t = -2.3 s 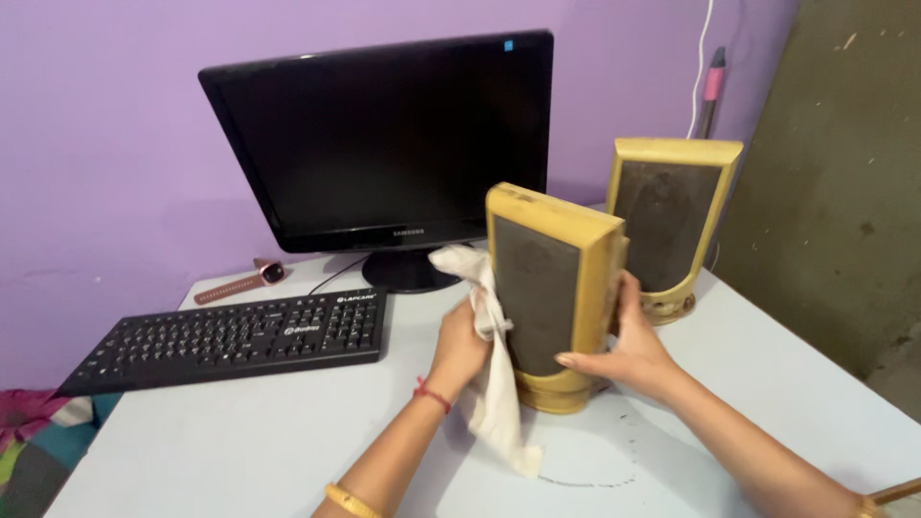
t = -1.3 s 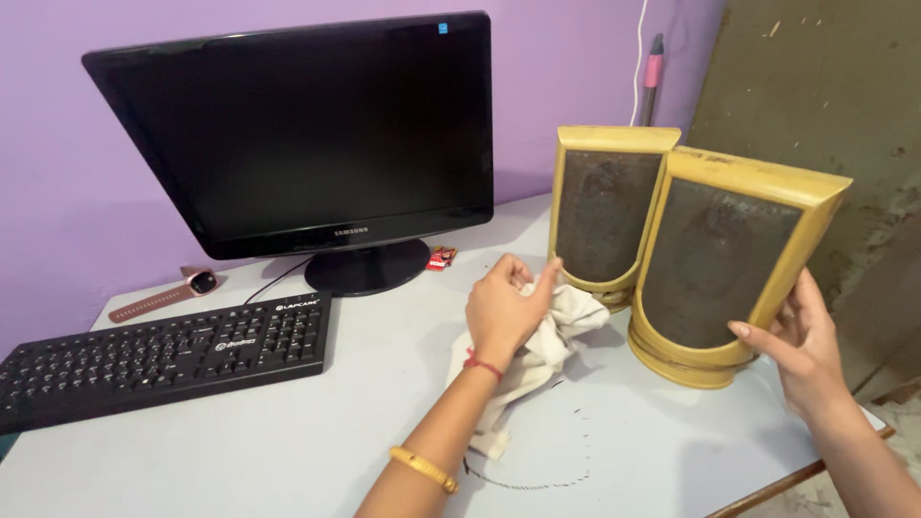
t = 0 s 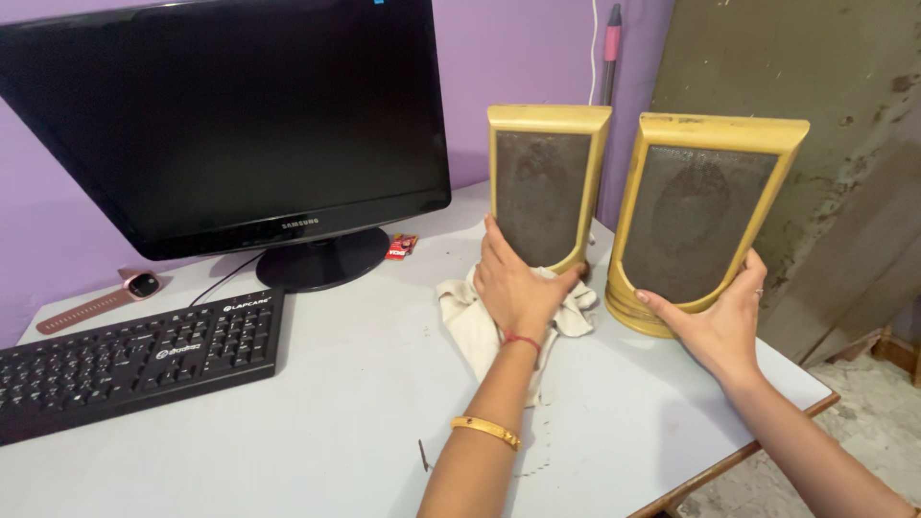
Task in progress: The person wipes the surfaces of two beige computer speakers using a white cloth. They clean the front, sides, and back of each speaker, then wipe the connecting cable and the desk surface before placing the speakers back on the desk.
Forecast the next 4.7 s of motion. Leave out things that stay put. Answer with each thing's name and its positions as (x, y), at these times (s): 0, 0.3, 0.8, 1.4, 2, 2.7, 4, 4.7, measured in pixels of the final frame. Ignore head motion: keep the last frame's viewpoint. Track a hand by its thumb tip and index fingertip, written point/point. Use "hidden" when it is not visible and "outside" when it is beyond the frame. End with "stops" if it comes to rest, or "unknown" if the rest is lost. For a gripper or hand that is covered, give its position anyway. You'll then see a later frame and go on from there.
beige computer speaker: (698, 227) (652, 215) (635, 214) (444, 331) stops
beige computer speaker: (544, 199) (509, 199) (511, 199) (495, 222) stops
white cloth: (482, 328) (482, 328) (482, 328) (425, 349) outside outside outside outside
smartwatch with pink strap: (115, 295) (115, 295) (115, 295) (115, 295) (115, 295) (115, 295) (115, 335) (65, 343)
black keyboard: (129, 363) (129, 363) (129, 363) (129, 363) (129, 363) (81, 381) (76, 462) outside
left hand: (580, 267)/(485, 215) (550, 274)/(455, 216) (538, 288)/(455, 224) (504, 311)/(440, 254) (287, 407)/(276, 368) (116, 412)/(71, 406) (88, 371)/(11, 339) (53, 380)/(24, 369)
right hand: (643, 295)/(741, 240) (611, 285)/(699, 228) (599, 282)/(682, 223) (544, 382)/(544, 360) (381, 406)/(382, 377) (177, 402)/(242, 325) (152, 470)/(163, 415) (132, 501)/(134, 426)

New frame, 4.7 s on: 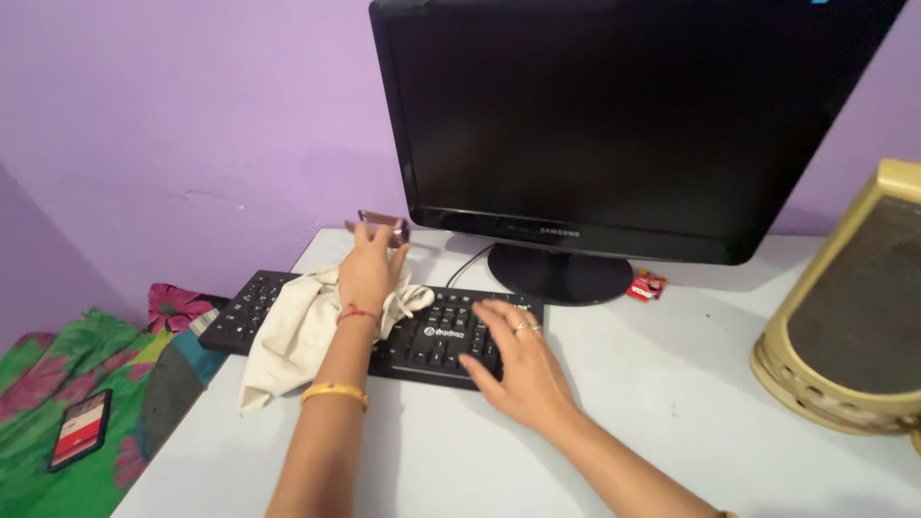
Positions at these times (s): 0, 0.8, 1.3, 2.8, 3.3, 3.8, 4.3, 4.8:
white cloth: (299, 328) (409, 330) (555, 336) (599, 417) (529, 334) (544, 337) (553, 332) (569, 329)
smartwatch with pink strap: (383, 226) (558, 319) hidden hidden (535, 248) (590, 260) (642, 271) (658, 277)
black keyboard: (391, 331) (411, 285) stops
left hand: (410, 251)/(397, 236) (471, 361)/(441, 315) (554, 312)/(539, 297) (606, 380)/(606, 353) (568, 343)/(568, 338) (582, 356)/(597, 331) (624, 360)/(613, 291) (614, 375)/(627, 318)
right hand: (467, 360)/(479, 307) (546, 338)/(573, 285) (575, 323)/(538, 317) (604, 319)/(607, 304) (609, 281)/(619, 297) (614, 312)/(574, 274) (646, 285)/(583, 277) (647, 288)/(600, 276)

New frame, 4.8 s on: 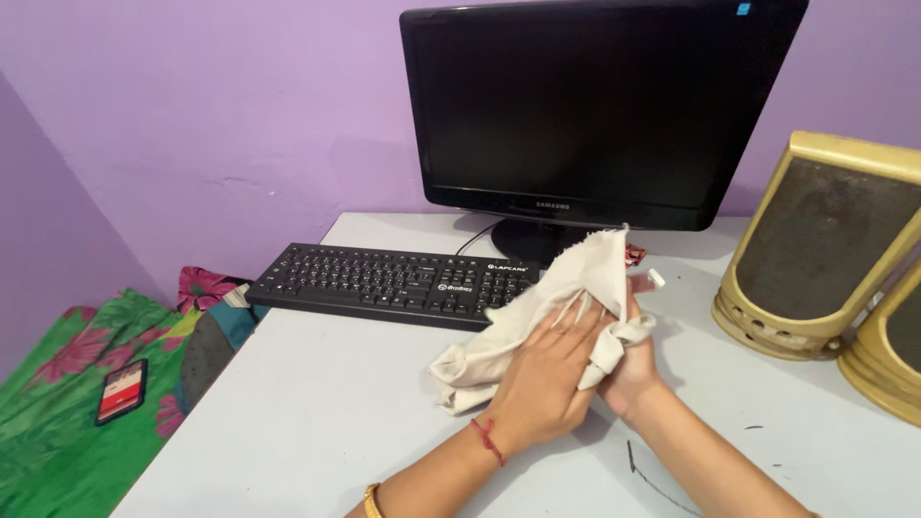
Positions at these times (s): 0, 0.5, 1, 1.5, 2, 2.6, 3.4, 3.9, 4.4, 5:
white cloth: (540, 317) (522, 355) (538, 342) (560, 342) (547, 363) (388, 239) (372, 269) (494, 347) (515, 351) (485, 358)
smartwatch with pink strap: (643, 283) (558, 278) (587, 299) hidden hidden (630, 309) (600, 322) (585, 406) (610, 228) (547, 249)
left hand: (592, 371)/(606, 317) (522, 301)/(526, 306) (504, 298)/(507, 287) (557, 369)/(565, 307) (530, 334)/(544, 307) (394, 268)/(376, 261) (397, 298)/(416, 275) (599, 298)/(591, 254) (614, 342)/(616, 291) (569, 300)/(559, 263)
right hand: (627, 291)/(584, 280) (546, 318)/(535, 313) (581, 296)/(572, 275) (567, 337)/(569, 296) (577, 338)/(558, 310) (626, 288)/(609, 295) (604, 300)/(578, 294) (631, 297)/(588, 280) (663, 287)/(616, 273) (581, 303)/(552, 288)

